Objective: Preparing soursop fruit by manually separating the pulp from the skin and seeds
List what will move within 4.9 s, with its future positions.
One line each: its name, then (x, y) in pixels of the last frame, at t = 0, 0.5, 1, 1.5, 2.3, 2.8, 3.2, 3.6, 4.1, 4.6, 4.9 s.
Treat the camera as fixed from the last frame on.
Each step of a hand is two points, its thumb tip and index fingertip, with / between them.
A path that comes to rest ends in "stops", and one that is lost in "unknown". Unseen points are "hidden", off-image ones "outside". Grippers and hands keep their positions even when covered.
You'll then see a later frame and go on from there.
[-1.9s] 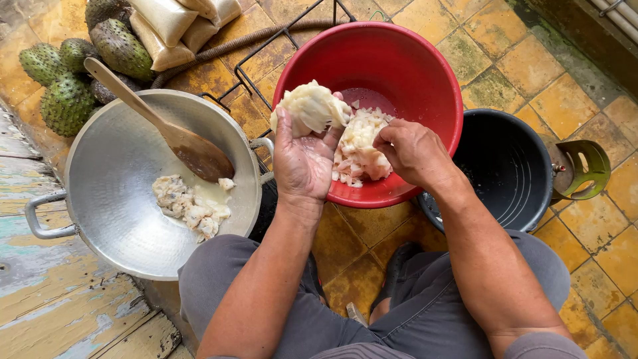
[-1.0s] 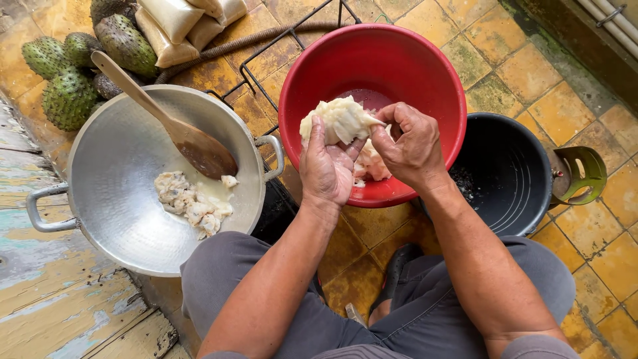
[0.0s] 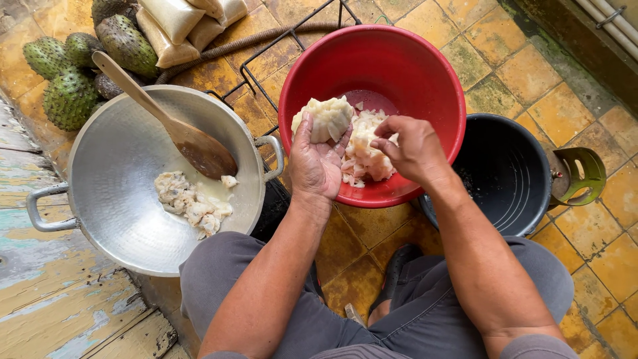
chunk of white soursop pulp: (324, 119) (330, 117) (330, 117) (342, 121) (336, 123) (335, 124) (325, 122) (328, 126) (332, 127) (337, 129) (331, 125)
left hand: (303, 113)/(318, 107) (307, 113)/(324, 105) (310, 110)/(317, 108) (329, 114)/(326, 109) (337, 119)/(323, 123) (344, 121)/(327, 121) (329, 117)/(315, 118) (325, 119)/(315, 121) (342, 125)/(323, 124) (335, 123)/(324, 125) (327, 118)/(318, 119)
right hand: (381, 145)/(379, 138) (513, 102)/(485, 103) (445, 163)/(440, 163) (427, 122)/(429, 116) (375, 130)/(366, 125) (367, 134)/(370, 127) (387, 138)/(382, 131) (378, 132)/(372, 133) (357, 137)/(363, 129) (377, 130)/(374, 124) (381, 126)/(382, 116)

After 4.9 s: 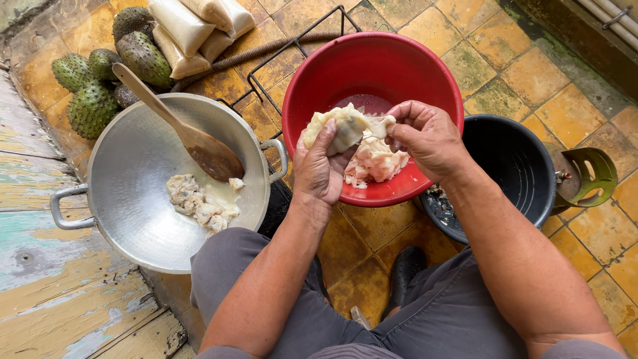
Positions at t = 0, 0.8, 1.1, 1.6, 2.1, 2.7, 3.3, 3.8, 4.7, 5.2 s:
chunk of white soursop pulp: (338, 128) (338, 126) (339, 128) (344, 132) (346, 136) (346, 137) (347, 138) (346, 138) (332, 136) (346, 140)
left hand: (334, 121)/(325, 123) (329, 121)/(324, 122) (332, 123)/(324, 126) (344, 125)/(333, 125) (349, 132)/(338, 130) (356, 139)/(341, 135) (357, 137)/(338, 132) (353, 134)/(337, 131) (341, 132)/(328, 129) (358, 136)/(343, 131)
right hand: (387, 128)/(387, 118) (365, 143)/(366, 131) (358, 136)/(358, 136) (372, 133)/(379, 122) (390, 130)/(389, 126) (369, 145)/(375, 132) (381, 140)/(376, 134) (377, 134)/(378, 132) (375, 149)/(378, 141) (374, 145)/(371, 137)

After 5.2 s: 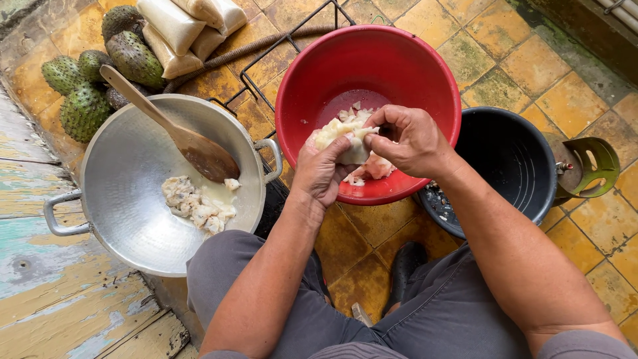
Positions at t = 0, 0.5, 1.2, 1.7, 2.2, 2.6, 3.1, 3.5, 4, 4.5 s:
chunk of white soursop pulp: (343, 139) (333, 135) (328, 132) (338, 134) (335, 133) (334, 137) (321, 135) (316, 132) (329, 137) (340, 135)
left hand: (354, 135)/(340, 130) (343, 133)/(328, 128) (351, 139)/(320, 129) (363, 139)/(333, 131) (360, 140)/(329, 130) (362, 143)/(333, 132) (347, 140)/(319, 134) (344, 136)/(314, 128) (343, 132)/(330, 129) (352, 137)/(336, 132)
right hand: (372, 144)/(368, 136) (381, 139)/(387, 131) (390, 122)/(385, 118) (360, 148)/(364, 143) (361, 144)/(366, 148) (359, 143)/(366, 147) (361, 145)/(361, 152) (380, 140)/(379, 134) (378, 134)/(372, 133) (369, 135)/(369, 136)

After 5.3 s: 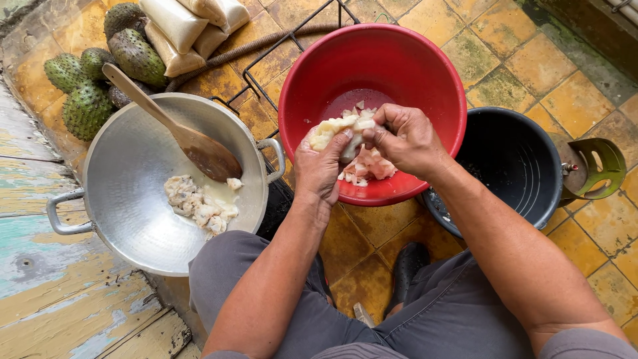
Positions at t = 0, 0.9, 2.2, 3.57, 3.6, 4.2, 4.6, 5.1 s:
chunk of white soursop pulp: (339, 135) (332, 137) (345, 138) (331, 140) (331, 140) (322, 136) (328, 135) (330, 137)
left hand: (349, 134)/(335, 129) (340, 129)/(334, 128) (350, 134)/(345, 130) (338, 132)/(334, 130) (338, 132)/(334, 130) (323, 128)/(321, 129) (329, 127)/(324, 129) (339, 131)/(333, 131)
right hand: (365, 131)/(368, 137) (380, 132)/(375, 135) (370, 136)/(377, 138) (403, 148)/(402, 138) (406, 153)/(405, 142) (407, 141)/(398, 143) (397, 120)/(389, 131) (385, 122)/(380, 132)

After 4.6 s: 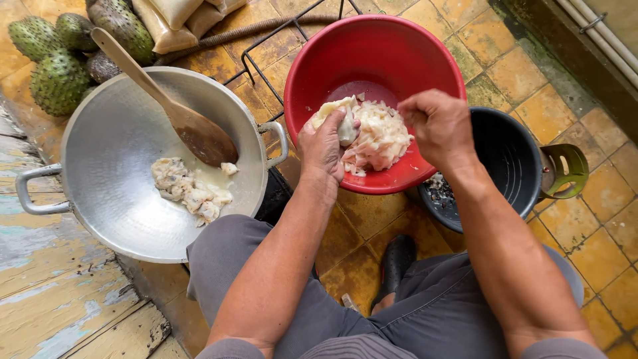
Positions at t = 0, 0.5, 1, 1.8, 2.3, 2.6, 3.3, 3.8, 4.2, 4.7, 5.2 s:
chunk of white soursop pulp: (337, 120) (339, 122) (346, 121) (347, 118) (340, 116) (345, 116) (357, 127) (363, 118) (364, 120) (355, 121) (362, 126)
left hand: (339, 112)/(333, 114) (349, 117)/(341, 117) (351, 106)/(348, 112) (339, 93)/(347, 109) (318, 92)/(336, 106) (321, 92)/(341, 107) (348, 98)/(358, 111) (373, 129)/(365, 106) (375, 130)/(368, 109) (365, 129)/(359, 111) (377, 134)/(368, 113)
right hand: (408, 110)/(400, 119) (393, 112)/(387, 121) (415, 106)/(401, 111) (434, 131)/(426, 117) (377, 109)/(370, 93) (379, 118)/(368, 119) (406, 112)/(400, 105) (398, 112)/(394, 107) (387, 126)/(388, 118) (410, 118)/(405, 115) (384, 124)/(388, 122)

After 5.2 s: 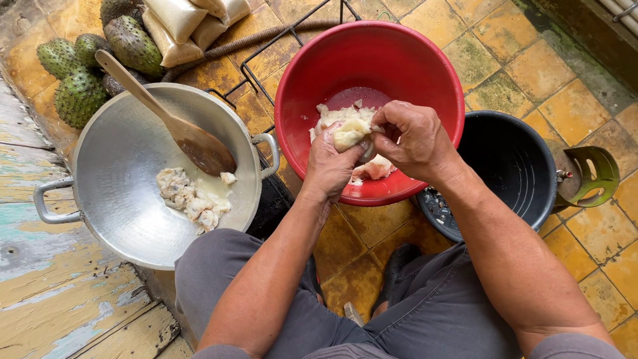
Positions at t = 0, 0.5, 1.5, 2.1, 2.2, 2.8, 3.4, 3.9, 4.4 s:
chunk of white soursop pulp: (352, 136) (358, 144) (356, 147) (364, 145) (364, 142) (347, 128) (347, 132) (343, 133) (337, 131)
left hand: (367, 143)/(358, 122) (363, 133)/(361, 127) (354, 130)/(355, 129) (361, 139)/(362, 127) (358, 137)/(358, 125) (351, 132)/(339, 116) (357, 135)/(341, 120) (357, 137)/(337, 122) (353, 134)/(334, 122)
right hand: (371, 133)/(375, 131) (378, 129)/(380, 125) (371, 131)/(367, 122) (406, 114)/(398, 112) (408, 116)/(392, 120) (370, 141)/(368, 126) (372, 134)/(369, 135) (374, 130)/(374, 138) (380, 132)/(381, 130)

